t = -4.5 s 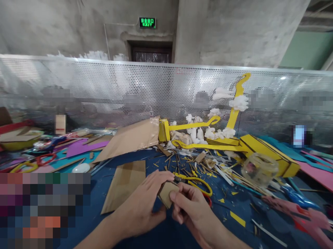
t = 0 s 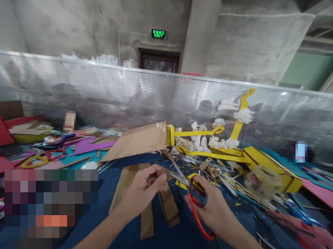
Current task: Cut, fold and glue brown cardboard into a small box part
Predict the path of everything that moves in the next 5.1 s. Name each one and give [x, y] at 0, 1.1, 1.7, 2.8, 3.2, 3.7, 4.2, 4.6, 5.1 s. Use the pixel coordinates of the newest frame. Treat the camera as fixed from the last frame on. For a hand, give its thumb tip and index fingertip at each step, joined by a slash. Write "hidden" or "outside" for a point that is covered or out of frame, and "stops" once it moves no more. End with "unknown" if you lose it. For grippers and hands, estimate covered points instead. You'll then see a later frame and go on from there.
small brown cardboard square: [163, 174] [164, 182] [169, 177] [180, 190] [196, 179] [190, 188] [186, 196] stops
long open cardboard box part: [169, 205] [169, 205] [169, 205] [169, 205] [173, 204] [175, 190] [174, 194] [173, 193] [177, 196]
scissors with red and yellow handles: [190, 189] [188, 190] [199, 189] [203, 215] stops
left hand: [167, 174]/[167, 181] [170, 184]/[177, 185] [169, 176]/[165, 186] [175, 189]/[177, 190] [164, 207]/[179, 198] [168, 202]/[181, 176] [177, 205]/[181, 185] [176, 203]/[181, 184] [182, 210]/[186, 182]
right hand: [187, 196]/[190, 188] [188, 202]/[187, 182] [188, 191]/[200, 195] [186, 193]/[186, 198] [198, 177]/[196, 183] [195, 188]/[189, 188] [189, 191]/[195, 200] [189, 192]/[193, 202] [192, 191]/[195, 203]

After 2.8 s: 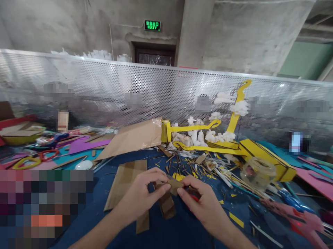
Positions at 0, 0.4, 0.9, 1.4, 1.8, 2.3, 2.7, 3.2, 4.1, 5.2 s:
small brown cardboard square: [174, 185] [190, 174] [183, 183] [179, 191] [178, 191] [180, 192] [180, 192] [184, 185] [180, 189] [179, 192]
long open cardboard box part: [166, 203] [168, 199] [170, 185] [168, 189] [167, 188] [170, 191] [170, 191] [170, 186] [169, 189] [169, 192]
left hand: [168, 184]/[171, 185] [159, 202]/[174, 192] [163, 197]/[175, 171] [171, 200]/[175, 180] [170, 198]/[175, 179] [176, 204]/[179, 177] [175, 202]/[179, 177] [173, 196]/[175, 172] [173, 197]/[178, 177] [179, 210]/[180, 180]
right hand: [180, 188]/[180, 192] [192, 171]/[190, 177] [187, 182]/[183, 183] [182, 185]/[189, 194] [182, 186]/[187, 196] [184, 186]/[189, 197] [185, 186]/[190, 198] [193, 181]/[186, 186] [183, 185]/[189, 197] [183, 187]/[190, 199]

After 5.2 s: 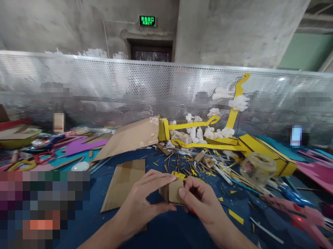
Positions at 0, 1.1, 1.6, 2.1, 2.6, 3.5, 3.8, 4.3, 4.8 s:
small brown cardboard square: [176, 192] [175, 190] [178, 184] [176, 188] [176, 190] [176, 190] [175, 190] [174, 188] hidden
long open cardboard box part: [165, 192] [165, 191] [165, 185] [165, 190] [165, 191] [165, 190] [165, 190] [164, 190] [165, 173]
left hand: [175, 210]/[176, 180] [173, 203]/[176, 178] [170, 196]/[171, 170] [174, 202]/[175, 177] [175, 203]/[176, 177] [173, 201]/[174, 177] [173, 200]/[175, 178] [170, 198]/[173, 178] [164, 182]/[160, 161]
right hand: [179, 187]/[187, 198] [178, 187]/[183, 197] [190, 177]/[180, 180] [179, 186]/[186, 187] [178, 190]/[189, 191] [179, 188]/[188, 192] [179, 188]/[187, 192] [179, 187]/[184, 198] [197, 169]/[189, 175]

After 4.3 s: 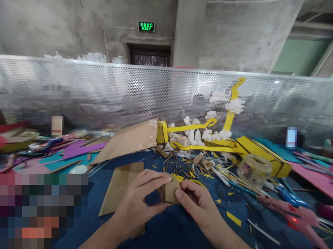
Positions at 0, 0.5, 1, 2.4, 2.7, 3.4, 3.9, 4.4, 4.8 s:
long open cardboard box part: [162, 192] [163, 176] [147, 196] [163, 193] stops
left hand: [168, 200]/[171, 181] [162, 185]/[159, 164] [143, 162]/[158, 170] [170, 206]/[173, 181] [169, 206]/[173, 181] [170, 205]/[171, 183] [169, 204]/[172, 183] stops
right hand: [177, 189]/[182, 201] [194, 171]/[187, 177] [189, 173]/[186, 176] [178, 189]/[188, 205] stops

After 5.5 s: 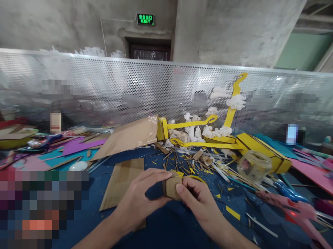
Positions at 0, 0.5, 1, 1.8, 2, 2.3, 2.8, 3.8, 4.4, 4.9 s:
long open cardboard box part: [164, 188] [143, 178] [150, 192] [149, 195] [150, 198] [151, 202] stops
pink hot glue gun: [293, 208] [293, 208] [292, 207] [198, 172] [193, 182] [195, 186] [193, 186] [190, 189] stops
left hand: [167, 195]/[171, 175] [144, 157]/[151, 163] [162, 173]/[160, 174] [159, 182]/[147, 192] [160, 184]/[149, 195] [161, 187]/[151, 199] stops
right hand: [179, 181]/[188, 197] [185, 193]/[187, 196] [278, 205]/[289, 214] [195, 181]/[189, 179] [191, 190]/[182, 181] [194, 198]/[187, 185] [191, 196]/[187, 192] [190, 201]/[186, 197] stops

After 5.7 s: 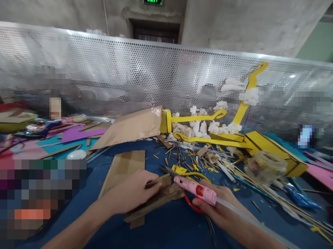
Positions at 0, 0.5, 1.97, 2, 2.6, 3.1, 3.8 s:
pink hot glue gun: [198, 190] [199, 195] [199, 197] [200, 197] [201, 200] stops
left hand: [163, 183]/[151, 196] [163, 183]/[151, 194] [158, 189]/[148, 196] stops
right hand: [194, 199]/[192, 200] [195, 202]/[193, 204] [197, 208]/[194, 206] [197, 209]/[193, 206] [198, 210]/[188, 201] [197, 208]/[192, 206] [207, 210]/[201, 214]

